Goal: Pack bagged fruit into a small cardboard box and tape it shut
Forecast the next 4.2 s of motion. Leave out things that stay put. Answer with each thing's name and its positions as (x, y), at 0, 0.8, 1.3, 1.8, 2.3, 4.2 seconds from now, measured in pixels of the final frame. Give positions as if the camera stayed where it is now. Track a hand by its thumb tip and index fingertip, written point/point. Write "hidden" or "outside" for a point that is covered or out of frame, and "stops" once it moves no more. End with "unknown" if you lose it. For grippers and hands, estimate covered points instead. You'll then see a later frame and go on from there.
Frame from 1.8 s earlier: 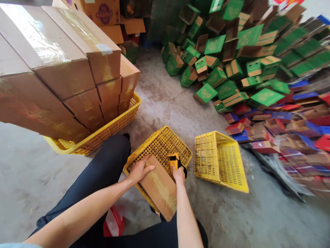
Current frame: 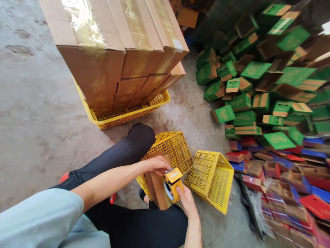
yellow tape dispenser: (173, 185) (172, 184) (171, 182) (171, 182) (170, 182) (168, 175)
left hand: (172, 170)/(170, 171) (171, 168)/(168, 169) (167, 164)/(165, 166) (166, 162)/(163, 165) (163, 158)/(162, 161) (157, 148)/(155, 146)
right hand: (177, 185)/(172, 185) (174, 184)/(170, 182) (172, 180)/(170, 184) (172, 180)/(171, 187) (171, 179)/(170, 187) (170, 172)/(167, 179)

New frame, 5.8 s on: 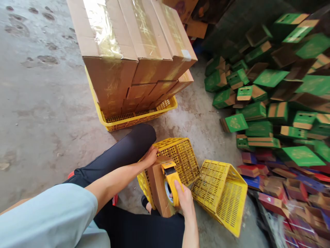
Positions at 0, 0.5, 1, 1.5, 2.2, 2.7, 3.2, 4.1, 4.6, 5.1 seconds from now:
small brown cardboard box: hidden (163, 186) (163, 187) (163, 188) (164, 189) (165, 190) (166, 192) (169, 197) stops
yellow tape dispenser: (172, 183) (172, 183) (174, 184) (173, 186) (175, 194) (175, 195) (179, 204) (177, 205) (178, 210) (177, 216)
right hand: (175, 179)/(171, 187) (176, 179)/(171, 187) (177, 180)/(173, 188) (175, 181)/(174, 191) (177, 190)/(176, 200) (178, 191)/(174, 198) (181, 197)/(179, 206) (178, 198)/(176, 207) (179, 203)/(175, 213) (180, 209)/(175, 216)

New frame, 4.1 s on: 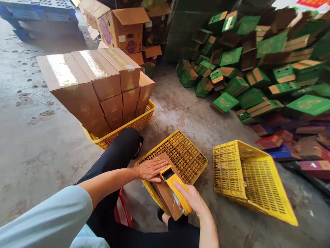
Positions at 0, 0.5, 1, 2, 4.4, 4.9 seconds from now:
yellow tape dispenser: (175, 189) (177, 193) (180, 201) (184, 209) hidden (189, 215)
left hand: (160, 183)/(167, 167) (159, 182)/(168, 168) (159, 184)/(169, 171) (156, 193)/(172, 177) (157, 195)/(172, 179) (159, 199)/(175, 183)
right hand: (174, 181)/(176, 192) (175, 185)/(176, 199) (178, 192)/(178, 203) (183, 203)/(184, 214) unknown

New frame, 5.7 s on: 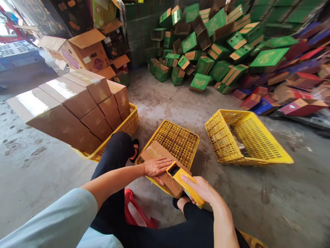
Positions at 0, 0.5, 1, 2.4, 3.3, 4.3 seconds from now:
small brown cardboard box: (165, 168) (165, 168) (165, 169) (167, 158) stops
yellow tape dispenser: (186, 184) (191, 189) (190, 190) (189, 188) (189, 191) (187, 194)
left hand: (164, 183)/(172, 165) (163, 185)/(173, 168) (166, 190)/(177, 170) (166, 179)/(177, 168) (166, 183)/(178, 167) (166, 183)/(177, 170)
right hand: (182, 175)/(186, 187) (186, 181)/(190, 193) (186, 183)/(190, 194) (187, 182)/(191, 193) (188, 184)/(190, 196) (184, 187)/(184, 196)

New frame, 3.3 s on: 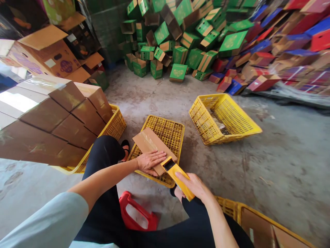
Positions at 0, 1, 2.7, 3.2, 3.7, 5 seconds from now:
yellow tape dispenser: (178, 178) (177, 182) hidden (196, 205) hidden (196, 202)
left hand: (158, 176)/(166, 158) (157, 176)/(166, 161) (164, 182)/(173, 169) (165, 183)/(173, 169) (171, 184)/(174, 164) (169, 177)/(174, 160)

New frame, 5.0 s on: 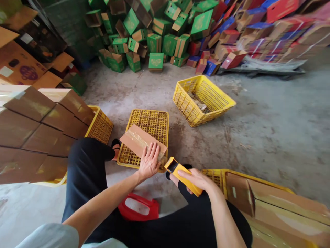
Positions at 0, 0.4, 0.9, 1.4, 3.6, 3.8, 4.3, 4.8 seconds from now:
small brown cardboard box: (143, 144) (143, 143) (142, 144) (142, 144) hidden (124, 160) (119, 160) (123, 159)
yellow tape dispenser: (184, 176) (177, 170) (177, 170) (173, 169) (137, 154) (133, 155) (125, 150) (122, 149)
left hand: (159, 161)/(160, 145) (158, 163)/(160, 146) (159, 168)/(161, 148) (157, 169)/(160, 149) unknown
right hand: (178, 170)/(180, 178) (170, 164)/(176, 174) (168, 162)/(175, 172) (169, 160)/(173, 168) (131, 155)/(140, 156) (127, 153)/(138, 157) (118, 148)/(130, 152) (116, 147)/(126, 151)

